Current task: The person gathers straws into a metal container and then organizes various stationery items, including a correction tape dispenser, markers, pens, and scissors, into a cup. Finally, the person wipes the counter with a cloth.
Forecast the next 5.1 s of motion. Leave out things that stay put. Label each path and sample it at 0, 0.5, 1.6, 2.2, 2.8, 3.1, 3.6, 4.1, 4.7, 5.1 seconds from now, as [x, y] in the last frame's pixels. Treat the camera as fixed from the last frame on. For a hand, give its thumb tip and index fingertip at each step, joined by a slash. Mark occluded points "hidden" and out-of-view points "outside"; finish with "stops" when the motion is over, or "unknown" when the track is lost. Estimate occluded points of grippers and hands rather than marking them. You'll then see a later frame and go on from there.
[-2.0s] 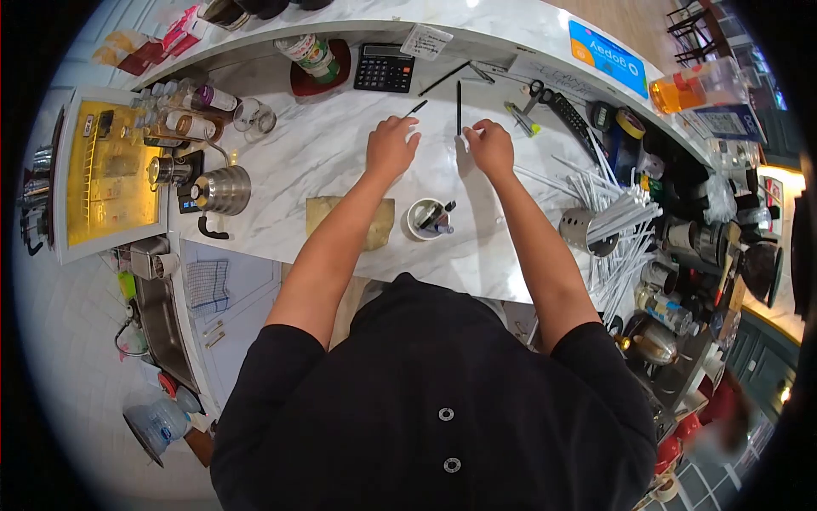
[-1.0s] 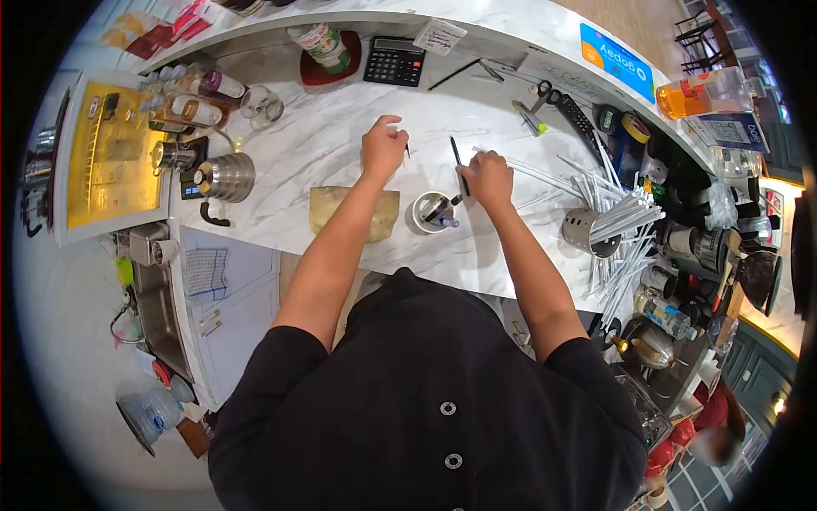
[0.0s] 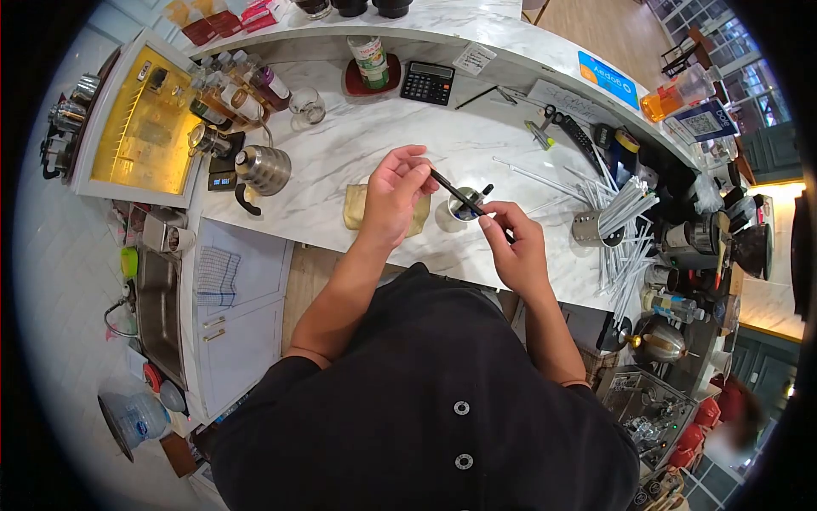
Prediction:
black pen barrel: [475, 208] [498, 235] [474, 195] hidden hidden hidden hidden hidden hidden hidden
short black pen tip piece: [433, 174] [468, 208] hidden hidden hidden hidden hidden hidden hidden hidden
green and gray utility knife: [539, 134] [539, 134] [539, 134] [541, 137] [545, 147] [524, 192] [467, 203] stops
left hand: [422, 170]/[424, 150] [454, 196]/[466, 199] [465, 181]/[463, 175] [446, 186]/[427, 161] [446, 197]/[436, 179] [460, 214]/[457, 183] [454, 211]/[454, 194] [444, 204]/[442, 186] [453, 153]/[451, 144] [447, 154]/[445, 146]
right hand: [482, 222]/[483, 212] [503, 245]/[503, 237] [560, 214]/[555, 211] [549, 152]/[554, 148] [548, 153]/[555, 150] [529, 195]/[531, 185] [474, 215]/[474, 203] [502, 204]/[505, 193] [545, 129]/[548, 134] [538, 140]/[546, 141]

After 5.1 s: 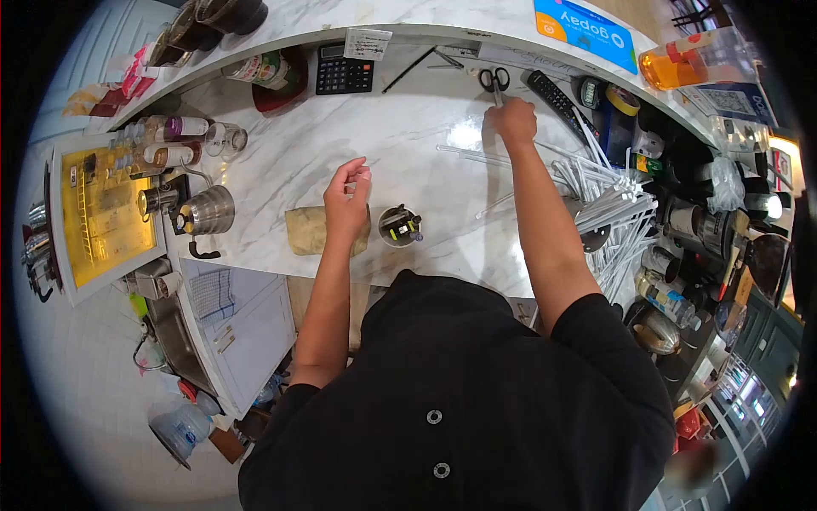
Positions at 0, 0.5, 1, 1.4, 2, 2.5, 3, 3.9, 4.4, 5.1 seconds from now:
black-handled scissors: [495, 87] [476, 118] [430, 240] [407, 248] [375, 247] stops
small metal stapler: [449, 59] [449, 59] [449, 59] [449, 59] [449, 59] [449, 59] [449, 59] [460, 111] [485, 183] [396, 267]
dark pencil: [408, 69] [408, 69] [408, 69] [408, 69] [408, 69] [408, 69] [408, 69] [407, 71] [387, 89] [316, 195]
left hand: [365, 174]/[363, 161] [352, 211]/[349, 195] [367, 243]/[363, 226] [365, 244]/[364, 226] [362, 243]/[363, 225] [360, 222]/[358, 206] [378, 139]/[369, 117] [393, 97]/[386, 91] [374, 117]/[369, 117] [332, 219]/[329, 217]
right hand: [497, 110]/[510, 108] [486, 148]/[497, 123] [410, 250]/[413, 243] [400, 252]/[406, 242] [414, 261]/[423, 245] [484, 227]/[490, 216] [472, 104]/[478, 94] [465, 130]/[466, 125] [489, 200]/[492, 193] [407, 269]/[408, 262]

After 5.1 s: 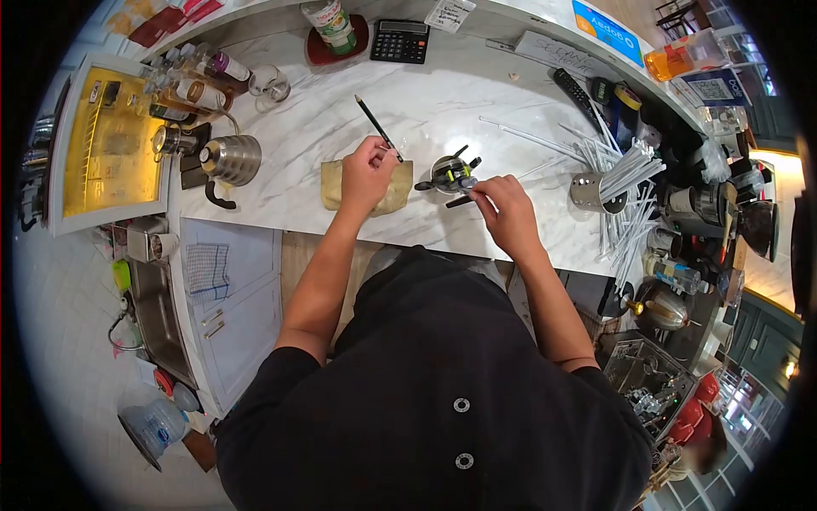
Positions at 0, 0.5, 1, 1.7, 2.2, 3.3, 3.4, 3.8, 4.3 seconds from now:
black-handled scissors: [429, 185] [429, 185] [429, 185] [429, 185] [429, 185] [429, 185] [435, 185] [508, 135] [551, 76]
dark pencil: [379, 129] [385, 139] [402, 138] [441, 140] hidden [435, 152] [438, 153] [511, 116] [555, 62]
white pen cup: [449, 175] [449, 175] [449, 175] [449, 175] [449, 175] [447, 174] [450, 174] [518, 134] [557, 83]
left hand: [395, 151]/[389, 151] [398, 166]/[392, 162] [413, 164]/[407, 158] [437, 161]/[435, 152] [422, 160]/[422, 150] [398, 181]/[398, 173] [399, 183]/[398, 173] [416, 180]/[416, 171] [436, 171]/[435, 163]
right hand: [474, 197]/[476, 189] [460, 196]/[457, 188] [461, 204]/[456, 191] [493, 154]/[502, 140] [456, 141]/[452, 128] [438, 194]/[447, 156] [443, 193]/[453, 157] [508, 148]/[527, 119] [544, 88]/[563, 71]

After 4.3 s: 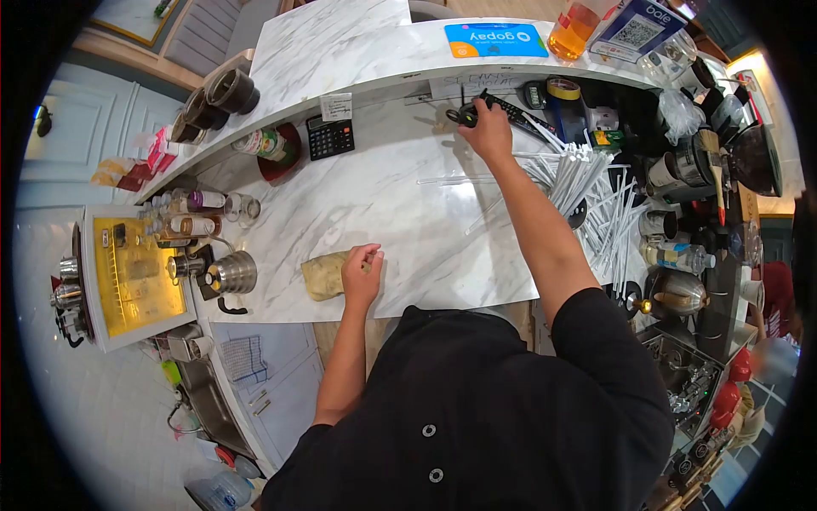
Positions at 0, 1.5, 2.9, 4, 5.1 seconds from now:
metal holder with straws: [569, 211] [569, 211] [552, 208] [418, 231] [421, 225]
left hand: [380, 254]/[378, 247] [419, 186]/[417, 178] [445, 258]/[443, 249] [380, 301]/[377, 293] [478, 227]/[477, 224]
right hand: [462, 130]/[474, 102] [522, 120]/[527, 117] [542, 217]/[585, 184] [405, 244]/[435, 201] [511, 185]/[511, 183]

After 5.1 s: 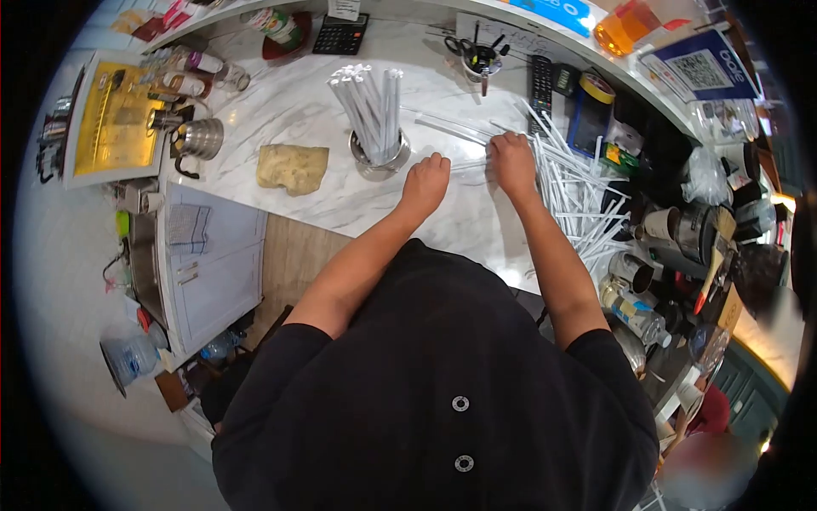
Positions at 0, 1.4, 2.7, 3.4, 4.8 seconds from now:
yellowish cloth: [292, 167] [292, 167] [292, 167] [293, 110] [213, 210]
left hand: [440, 173]/[440, 171] [360, 130]/[341, 113] [289, 220]/[282, 206] [225, 223]/[222, 213] [186, 211]/[187, 203]
right hand: [493, 148]/[494, 146] [380, 111]/[402, 78] [326, 210]/[332, 191] [286, 113]/[293, 89] [221, 222]/[212, 208]

